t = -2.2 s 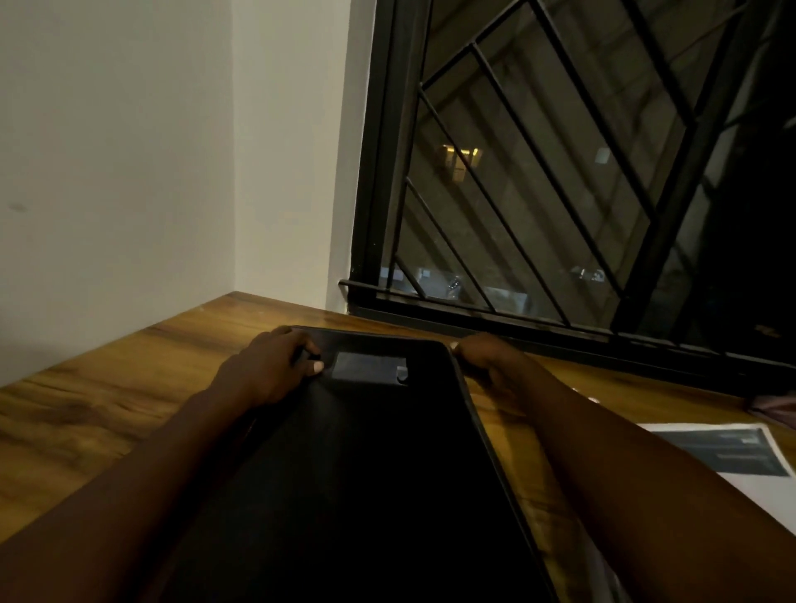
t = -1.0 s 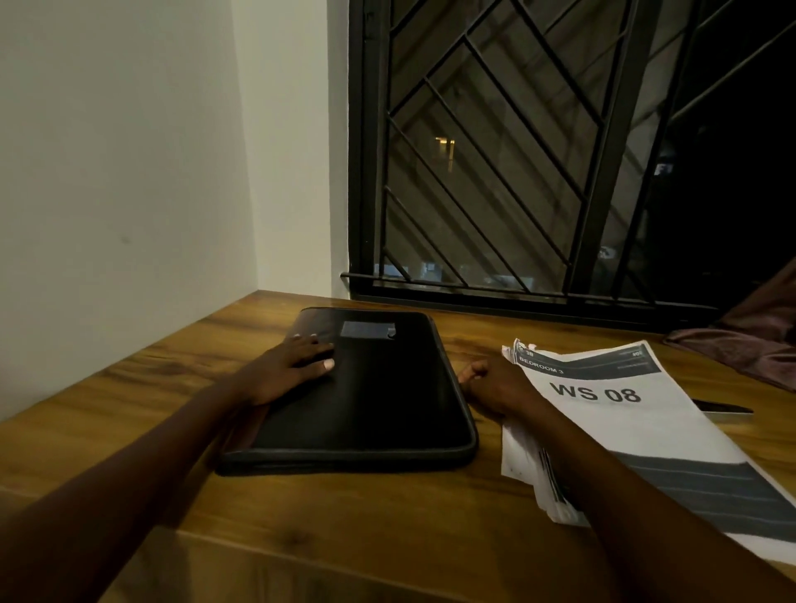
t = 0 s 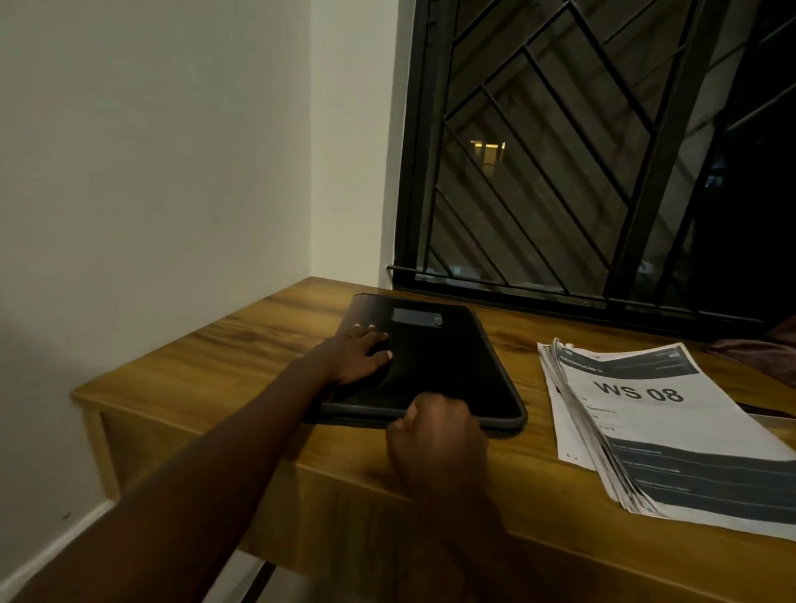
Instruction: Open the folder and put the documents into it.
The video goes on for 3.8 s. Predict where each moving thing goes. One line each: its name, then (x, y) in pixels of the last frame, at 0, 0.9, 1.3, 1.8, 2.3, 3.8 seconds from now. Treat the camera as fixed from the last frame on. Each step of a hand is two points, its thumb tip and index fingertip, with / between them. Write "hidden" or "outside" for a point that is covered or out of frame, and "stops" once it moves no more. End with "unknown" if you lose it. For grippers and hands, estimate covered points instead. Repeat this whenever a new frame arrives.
black zippered folder: (417, 361) (433, 357) (431, 360) (428, 358) (456, 355) (366, 359)
left hand: (389, 354)/(384, 331) (385, 348)/(379, 342) (398, 316)/(375, 298) (412, 318)/(391, 308) (463, 296)/(428, 302) (347, 321)/(326, 294)
right hand: (399, 411)/(402, 416) (345, 421)/(343, 430) (472, 333)/(487, 323) (472, 330)/(493, 338) (495, 310)/(508, 329) (434, 324)/(449, 314)

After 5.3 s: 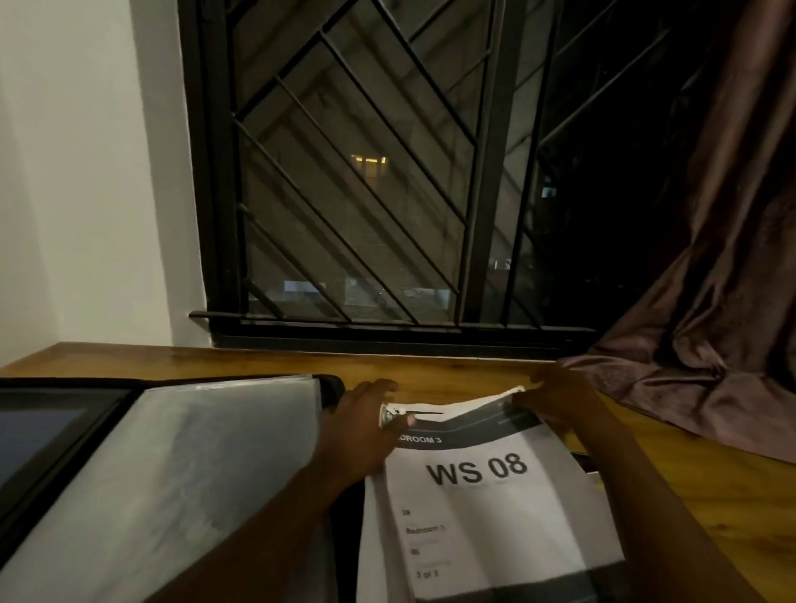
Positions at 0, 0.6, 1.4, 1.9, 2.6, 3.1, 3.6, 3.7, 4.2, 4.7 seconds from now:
WS 08 stapled document: (498, 510) (502, 503) (526, 487) (512, 482) (509, 465) (363, 294) (259, 294) (265, 298) (273, 301) (307, 307)
left hand: (411, 412)/(398, 383) (412, 411)/(403, 389) (419, 410)/(412, 379) (415, 394)/(409, 374) (418, 392)/(415, 378) (310, 253)/(309, 236) (225, 265)/(219, 255) (240, 305)/(229, 296) (242, 313)/(239, 306) (215, 338)/(223, 358)
right hand: (509, 398)/(530, 388) (520, 405)/(537, 406) (567, 361)/(565, 361) (558, 372)/(557, 381) (570, 351)/(563, 362) (410, 280)/(408, 268) (311, 289)/(316, 273) (308, 309)/(313, 296) (330, 286)/(333, 278) (355, 307)/(366, 302)

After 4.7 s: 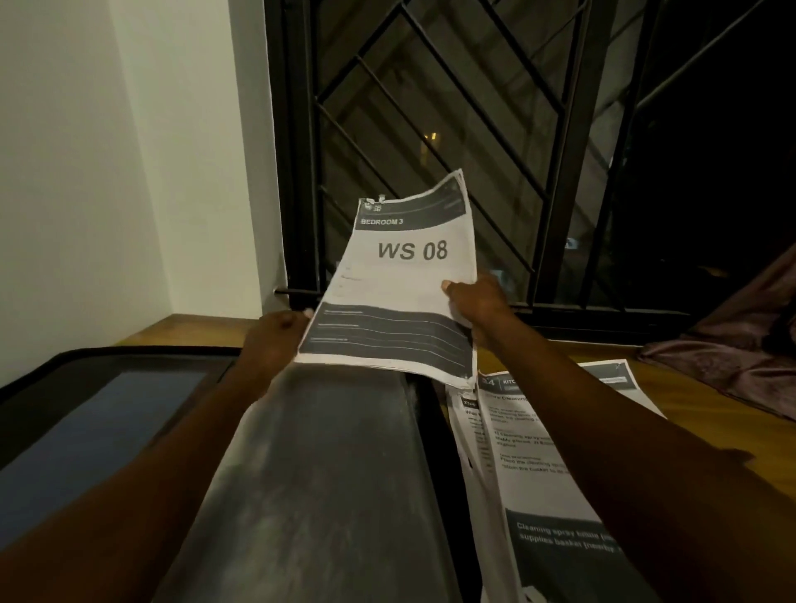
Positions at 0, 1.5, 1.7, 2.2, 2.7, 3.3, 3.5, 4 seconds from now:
WS 08 stapled document: (400, 283) (352, 210) (333, 242) (342, 283) (343, 300) (341, 322) (334, 323) (321, 355)
left hand: (312, 312)/(317, 330) (345, 353)/(361, 349) (344, 351)/(354, 346) (314, 342)/(314, 348) (287, 343)/(272, 355) (340, 346)/(309, 357) (379, 351)/(367, 357) (387, 348)/(378, 345)
right hand: (439, 285)/(447, 280) (377, 225)/(387, 223) (363, 249)/(371, 247) (373, 280)/(377, 274) (371, 298)/(371, 292) (353, 313)/(356, 315) (370, 311)/(373, 303) (371, 313)/(372, 306)

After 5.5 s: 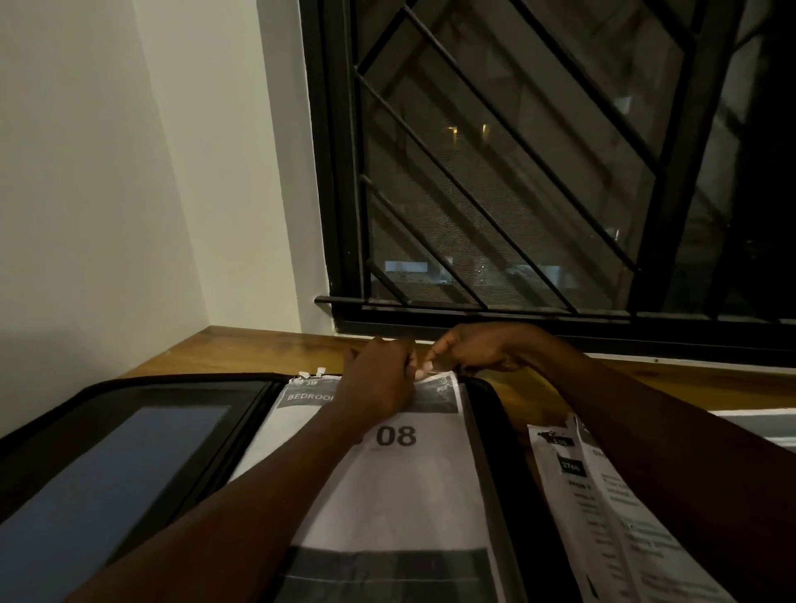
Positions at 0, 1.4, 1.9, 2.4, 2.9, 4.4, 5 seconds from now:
WS 08 stapled document: (386, 485) (383, 521) (293, 544) outside (23, 600) (27, 527) (27, 527)
kitchen 34 stapled document: (765, 429) (765, 429) (765, 429) (765, 429) (765, 429) (765, 429) (757, 593)
left hand: (417, 365)/(415, 368) (406, 363)/(401, 330) (366, 327)/(349, 318) outside/(49, 271) outside/(66, 445) (447, 489)/(410, 417) (560, 469)/(552, 429)
right hand: (427, 366)/(422, 378) (424, 382)/(426, 388) (373, 401)/(355, 388) (12, 299)/(43, 347) (55, 510)/(117, 445) (436, 465)/(456, 425) (712, 418)/(712, 387)

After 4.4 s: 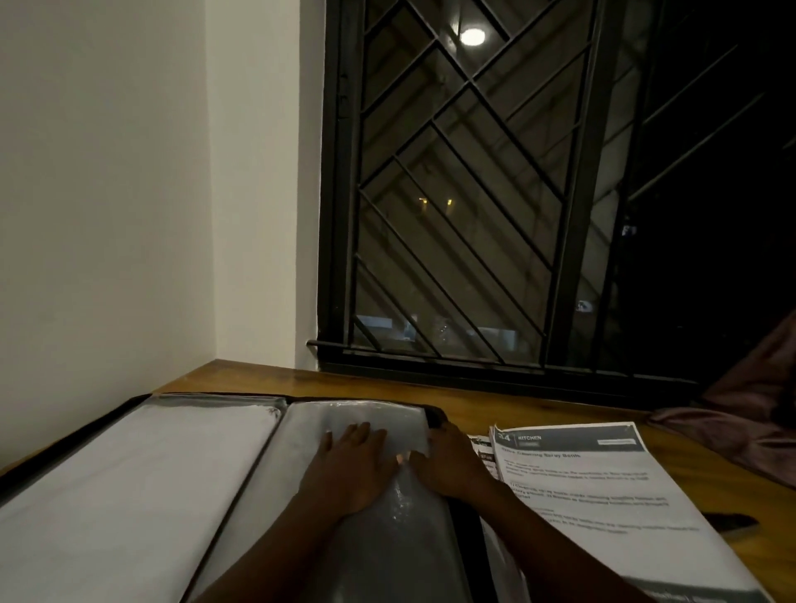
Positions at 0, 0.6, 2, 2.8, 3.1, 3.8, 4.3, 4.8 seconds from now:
kitchen 34 stapled document: (603, 510) (597, 527) (484, 321) (415, 341) (414, 364) (449, 357) stops
left hand: (408, 451)/(383, 424) (476, 452)/(474, 430) (407, 281)/(418, 269) (369, 333)/(366, 318) (351, 309)/(375, 326) (370, 412)/(363, 408) (352, 393)/(365, 397) (365, 405)/(370, 409)
right hand: (400, 451)/(414, 431) (565, 424)/(569, 407) (483, 267)/(482, 262) (448, 290)/(448, 285) (444, 304)/(446, 305) (472, 372)/(471, 374) (471, 376)/(471, 375) (481, 369)/(484, 369)

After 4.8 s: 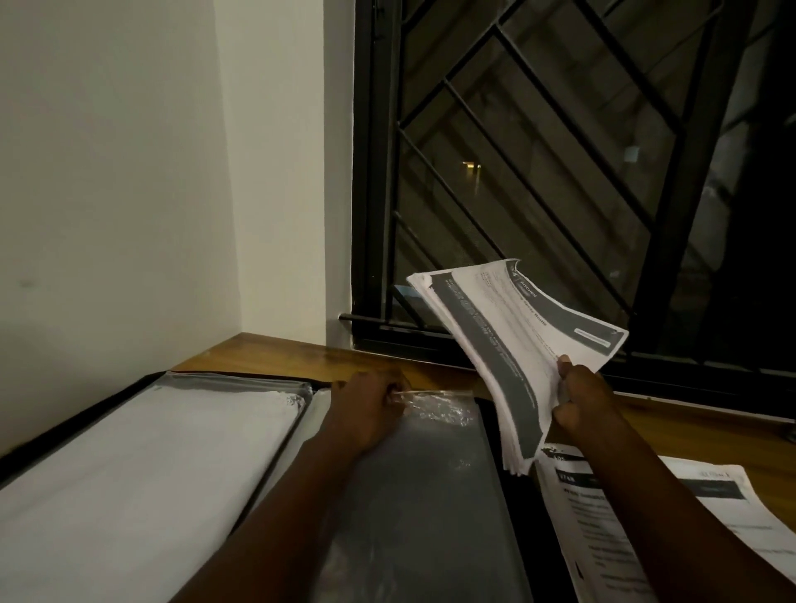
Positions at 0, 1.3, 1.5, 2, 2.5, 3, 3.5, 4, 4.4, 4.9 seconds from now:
kitchen 34 stapled document: (516, 342) (430, 324) (429, 324) (420, 346) (423, 353) (431, 353) (417, 366) (404, 411) (405, 432) (408, 469)
left hand: (405, 398)/(412, 405) (393, 384)/(379, 389) (364, 387)/(351, 395) (441, 399)/(427, 401) (462, 380)/(447, 378) (383, 390)/(356, 398) (410, 404)/(384, 399) (475, 390)/(463, 390) (457, 403)/(451, 400) (453, 386)/(451, 396)
right hand: (553, 357)/(556, 357) (475, 282)/(477, 272) (469, 283)/(469, 276) (459, 322)/(456, 311) (460, 326)/(457, 318) (470, 322)/(468, 316) (449, 326)/(447, 326) (458, 374)/(449, 373) (464, 351)/(453, 342) (466, 386)/(453, 376)

